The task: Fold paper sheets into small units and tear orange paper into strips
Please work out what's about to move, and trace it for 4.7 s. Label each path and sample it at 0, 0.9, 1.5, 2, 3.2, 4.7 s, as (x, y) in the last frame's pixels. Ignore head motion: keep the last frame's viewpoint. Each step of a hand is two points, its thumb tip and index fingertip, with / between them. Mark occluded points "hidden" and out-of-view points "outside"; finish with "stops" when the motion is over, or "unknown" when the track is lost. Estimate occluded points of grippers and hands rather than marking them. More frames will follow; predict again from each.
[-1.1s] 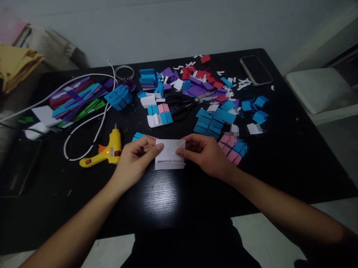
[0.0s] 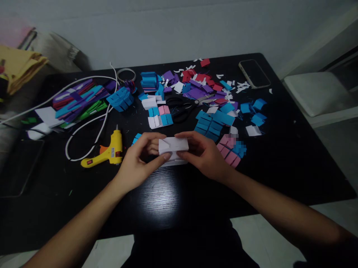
white folded paper sheet: (173, 150) (173, 155) (172, 141) (171, 138) (175, 142) (162, 148)
left hand: (170, 155)/(166, 140) (165, 147)/(162, 146) (155, 151)/(160, 142) (165, 160)/(168, 148) (161, 149)/(164, 150) (138, 125)/(144, 126)
right hand: (177, 155)/(175, 138) (178, 143)/(179, 145) (189, 148)/(179, 142) (182, 147)/(178, 140) (182, 146)/(177, 142) (177, 163)/(173, 152)

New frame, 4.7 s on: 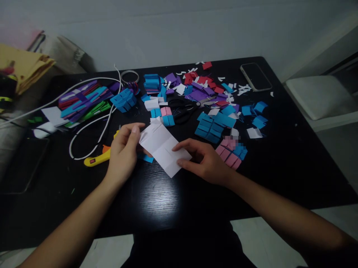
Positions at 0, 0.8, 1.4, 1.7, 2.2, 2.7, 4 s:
white folded paper sheet: (164, 148) (171, 139) (171, 137) (171, 138) (175, 142) (163, 152) (177, 161)
left hand: (140, 125)/(146, 126) (168, 154)/(167, 144) (166, 155)/(167, 139) (161, 156)/(167, 145) (166, 158)/(170, 151) (146, 135)/(143, 137) (167, 155)/(167, 154)
right hand: (178, 164)/(174, 152) (175, 162)/(180, 156) (179, 158)/(179, 144) (176, 162)/(179, 136) (181, 152)/(183, 151) (176, 165)/(177, 139) (177, 154)/(180, 152)

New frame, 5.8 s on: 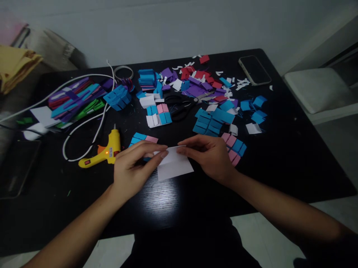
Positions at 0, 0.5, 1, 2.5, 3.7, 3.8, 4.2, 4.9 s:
white folded paper sheet: (174, 163) (174, 162) (174, 160) (171, 167) (175, 153) (175, 153) (179, 158) (172, 157)
left hand: (163, 153)/(166, 148) (163, 151)/(162, 146) (164, 150)/(162, 142) (170, 163)/(166, 170) (165, 147)/(165, 165) (161, 146)/(167, 154) (168, 162)/(173, 157) (166, 156)/(168, 153)
right hand: (175, 152)/(179, 144) (175, 151)/(179, 144) (176, 150)/(180, 143) (173, 167)/(174, 158) (175, 152)/(177, 141) (175, 153)/(177, 144) (175, 149)/(175, 150) (174, 155)/(175, 149)

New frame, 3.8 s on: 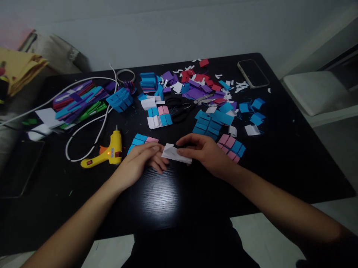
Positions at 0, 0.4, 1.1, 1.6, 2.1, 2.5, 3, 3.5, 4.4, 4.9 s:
white folded paper sheet: (176, 154) (179, 159) (172, 158) (172, 159) (171, 162) (171, 157) (172, 159) (172, 160) (171, 157) (170, 151)
left hand: (162, 147)/(168, 155) (168, 162)/(174, 158) (166, 156)/(168, 154) (166, 156)/(166, 156) (168, 158)/(169, 159) (165, 154)/(166, 156) (166, 156)/(166, 160) (167, 156)/(167, 159) (162, 153)/(163, 155) (161, 149)/(163, 149)
right hand: (175, 153)/(177, 145) (175, 149)/(175, 150) (174, 155)/(176, 150) (174, 154)/(175, 152) (170, 160)/(173, 156) (173, 152)/(177, 152) (173, 156)/(175, 155) (172, 156)/(174, 157) (176, 150)/(175, 148) (176, 147)/(175, 145)

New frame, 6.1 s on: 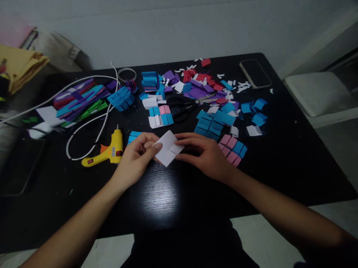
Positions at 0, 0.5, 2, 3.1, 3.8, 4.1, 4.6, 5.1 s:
white folded paper sheet: (168, 148) (167, 149) (168, 156) (169, 161) (167, 162) (168, 164) (167, 168) (167, 164)
left hand: (163, 144)/(160, 144) (166, 151)/(159, 143) (167, 153)/(168, 137) (166, 158)/(173, 150) (165, 155)/(169, 155) (168, 161)/(172, 158) (168, 168)/(173, 161) (166, 160)/(170, 155)
right hand: (175, 158)/(173, 145) (176, 158)/(172, 146) (180, 154)/(177, 153) (174, 155)/(173, 148) (175, 153)/(173, 149) (174, 154)/(172, 152) (173, 156)/(173, 156) (176, 153)/(172, 146)

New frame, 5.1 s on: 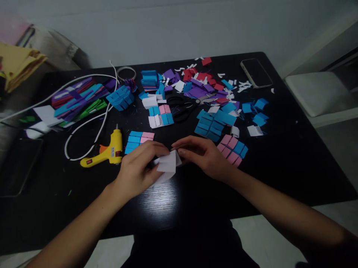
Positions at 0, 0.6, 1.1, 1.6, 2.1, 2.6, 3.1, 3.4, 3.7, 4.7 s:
white folded paper sheet: (167, 165) (169, 162) (176, 157) (178, 159) (178, 159) (179, 160) (179, 162) (179, 163) (177, 163) (169, 159)
left hand: (167, 160)/(170, 156) (163, 156)/(170, 153) (171, 157)/(168, 149) (172, 159)/(171, 151) (169, 156)/(172, 154) (172, 159)/(172, 153) (172, 159)/(173, 154) (172, 159)/(173, 154) (170, 156)/(170, 153) (167, 155)/(174, 152)
right hand: (176, 153)/(173, 147) (172, 173)/(169, 152) (184, 158)/(173, 150) (178, 157)/(175, 153) (179, 159)/(175, 155) (177, 158)/(175, 154) (178, 162)/(174, 159) (178, 159)/(176, 154) (175, 166)/(174, 149) (180, 152)/(167, 143)

